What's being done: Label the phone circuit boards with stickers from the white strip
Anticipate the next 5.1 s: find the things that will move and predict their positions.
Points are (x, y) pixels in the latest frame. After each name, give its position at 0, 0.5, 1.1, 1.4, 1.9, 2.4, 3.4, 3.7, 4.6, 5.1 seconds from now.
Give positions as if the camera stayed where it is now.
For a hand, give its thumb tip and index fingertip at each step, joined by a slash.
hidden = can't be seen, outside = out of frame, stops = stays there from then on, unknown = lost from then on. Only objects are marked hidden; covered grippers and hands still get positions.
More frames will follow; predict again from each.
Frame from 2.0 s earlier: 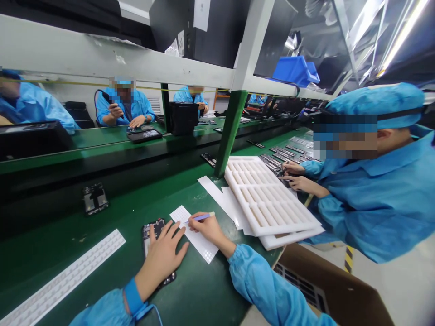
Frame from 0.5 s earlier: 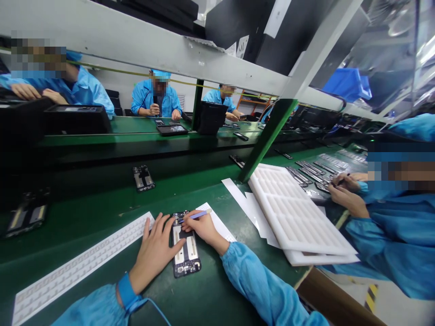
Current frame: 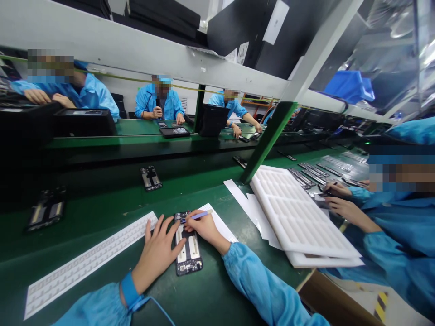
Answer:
purple tweezers: (198, 216) (171, 221) (138, 220) (139, 218) (219, 254) (219, 256) (218, 258) (218, 257) (217, 259) (213, 264)
left hand: (182, 238)/(180, 221) (134, 259)/(129, 238) (118, 257)/(108, 237) (118, 256)/(107, 236) (163, 290)/(170, 266) (182, 295)/(188, 268) (183, 296)/(188, 269) stops
right hand: (187, 220)/(187, 220) (150, 228)/(155, 227) (121, 235)/(121, 233) (114, 233)/(121, 231) (201, 253)/(201, 253) (203, 259)/(202, 258) (201, 260)/(199, 260) (202, 260)/(199, 260) (200, 263)/(198, 260) (199, 266)/(195, 264)

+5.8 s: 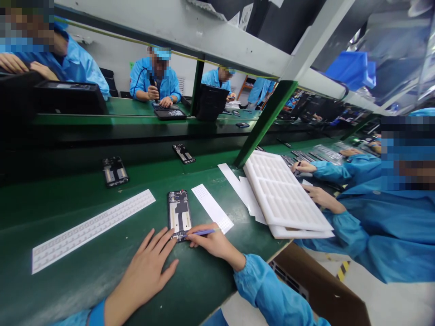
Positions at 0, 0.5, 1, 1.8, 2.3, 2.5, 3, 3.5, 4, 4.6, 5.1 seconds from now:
purple tweezers: (203, 232) (202, 232) (203, 232) (206, 230) (227, 202) (234, 190) (227, 192) (218, 195) (217, 196) (224, 194) (189, 197)
phone frame with circuit board: (179, 216) (179, 215) (180, 215) (180, 215) (184, 215) (185, 203) (186, 153) stops
phone frame with circuit board: hidden hidden hidden (20, 187) (20, 187) (20, 187) (146, 160) (153, 160) (171, 212) (171, 212) (175, 224)
left hand: (176, 261)/(179, 238) (176, 260)/(180, 237) (176, 260)/(178, 239) (175, 259)/(180, 237) (191, 248)/(192, 229) (190, 221)/(194, 217) (165, 164)/(159, 160) (167, 169)/(164, 172) (199, 217)/(200, 204) (198, 220)/(200, 206) (166, 221)/(163, 204)
right hand: (189, 236)/(185, 236) (189, 236)/(185, 236) (189, 236)/(185, 234) (192, 230)/(189, 229) (215, 198)/(212, 198) (226, 184)/(223, 187) (216, 188)/(214, 192) (209, 197)/(207, 198) (209, 199)/(206, 199) (212, 193)/(211, 194) (173, 199)/(174, 200)

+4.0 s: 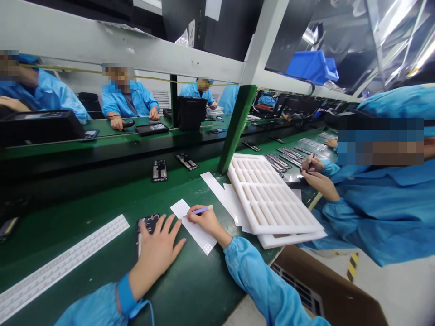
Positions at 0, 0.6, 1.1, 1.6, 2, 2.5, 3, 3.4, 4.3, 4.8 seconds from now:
purple tweezers: (198, 211) (204, 208) (166, 218) (166, 218) (170, 212) (99, 234) (98, 234) (102, 229) (180, 264) (179, 265)
phone frame with circuit board: (150, 237) (150, 237) (152, 251) (150, 252) (140, 247) (140, 247) (140, 247) (140, 247) (143, 251) (141, 253)
left hand: (179, 239)/(180, 223) (176, 244)/(179, 226) (141, 250)/(139, 230) (141, 251)/(141, 231) (130, 255)/(131, 234) (73, 291)/(77, 265) (74, 290)/(78, 265) (71, 290)/(72, 266) (141, 308)/(149, 281) (141, 307)/(150, 278)
right hand: (189, 215)/(187, 217) (190, 210)/(191, 210) (147, 224)/(150, 224) (150, 227)/(150, 225) (150, 211)/(154, 212) (70, 249)/(81, 246) (72, 250)/(80, 247) (69, 242)/(82, 240) (159, 271)/(161, 271) (159, 270)/(161, 270)

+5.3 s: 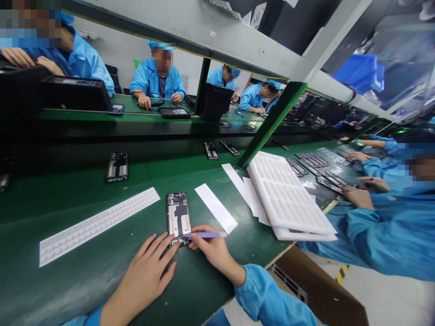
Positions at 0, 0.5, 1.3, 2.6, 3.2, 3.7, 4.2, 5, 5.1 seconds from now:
purple tweezers: (207, 235) (204, 240) (224, 202) (219, 203) (224, 190) stops
phone frame with circuit board: (178, 218) (178, 218) (178, 211) (203, 153) stops
phone frame with circuit board: (118, 167) (118, 167) (118, 167) (138, 144) (184, 227) (181, 232) stops
left hand: (173, 262)/(181, 243) (173, 263)/(178, 244) (189, 234)/(195, 228) (153, 146)/(149, 151) (195, 224)/(193, 213) (205, 214)/(205, 201) stops
right hand: (191, 235)/(190, 233) (189, 241)/(186, 241) (214, 199)/(211, 196) (213, 197)/(208, 194) (213, 191)/(213, 189) (212, 194)/(211, 194) stops

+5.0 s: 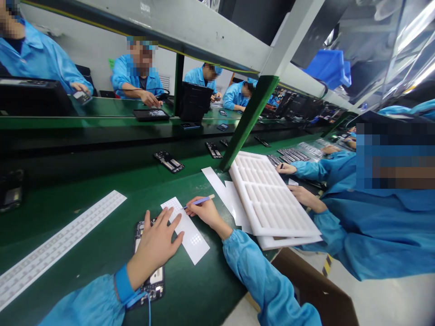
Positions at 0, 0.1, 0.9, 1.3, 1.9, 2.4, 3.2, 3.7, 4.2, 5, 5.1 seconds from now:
purple tweezers: (202, 200) (202, 200) (202, 201) (184, 217) (168, 223) (179, 216) (110, 218) (107, 222) (107, 221) (166, 254) (182, 280)
long white sticker strip: (61, 243) (61, 243) (61, 243) (61, 243) (61, 243) (61, 243) (69, 261) stops
left hand: (180, 231)/(182, 215) (180, 230)/(182, 215) (181, 230)/(182, 216) (141, 249)/(139, 228) (139, 263)/(138, 238) (138, 261)/(142, 236) (105, 283)/(106, 253) (104, 283)/(105, 258) (105, 283)/(106, 257) (107, 298)/(119, 274) (113, 315)/(127, 291)
right hand: (188, 206)/(187, 206) (189, 207)/(187, 206) (188, 205)/(188, 204) (166, 222)/(166, 220) (151, 233)/(150, 232) (158, 219)/(160, 218) (89, 237)/(86, 236) (82, 240)/(84, 238) (80, 239)/(85, 236) (140, 260)/(145, 255) (157, 282)/(159, 278)

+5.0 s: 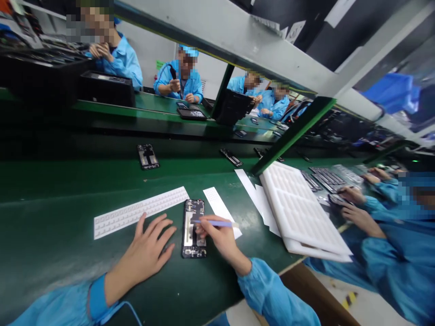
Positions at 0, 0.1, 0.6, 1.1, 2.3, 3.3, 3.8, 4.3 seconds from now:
purple tweezers: (217, 224) (227, 247) (224, 254) (224, 254) (231, 246) (229, 201) (236, 199) (242, 196)
phone frame with circuit board: (194, 228) (194, 228) (195, 227) (195, 226) (196, 227) hidden hidden (231, 153)
left hand: (170, 243)/(176, 230) (174, 255)/(183, 243) (177, 266)/(194, 252) (179, 266)/(198, 254) (190, 261)/(198, 247) unknown
right hand: (201, 221)/(198, 221) (209, 242)/(206, 242) (206, 251)/(202, 251) (206, 250)/(203, 251) (215, 238)/(210, 238) (221, 195)/(222, 189) unknown

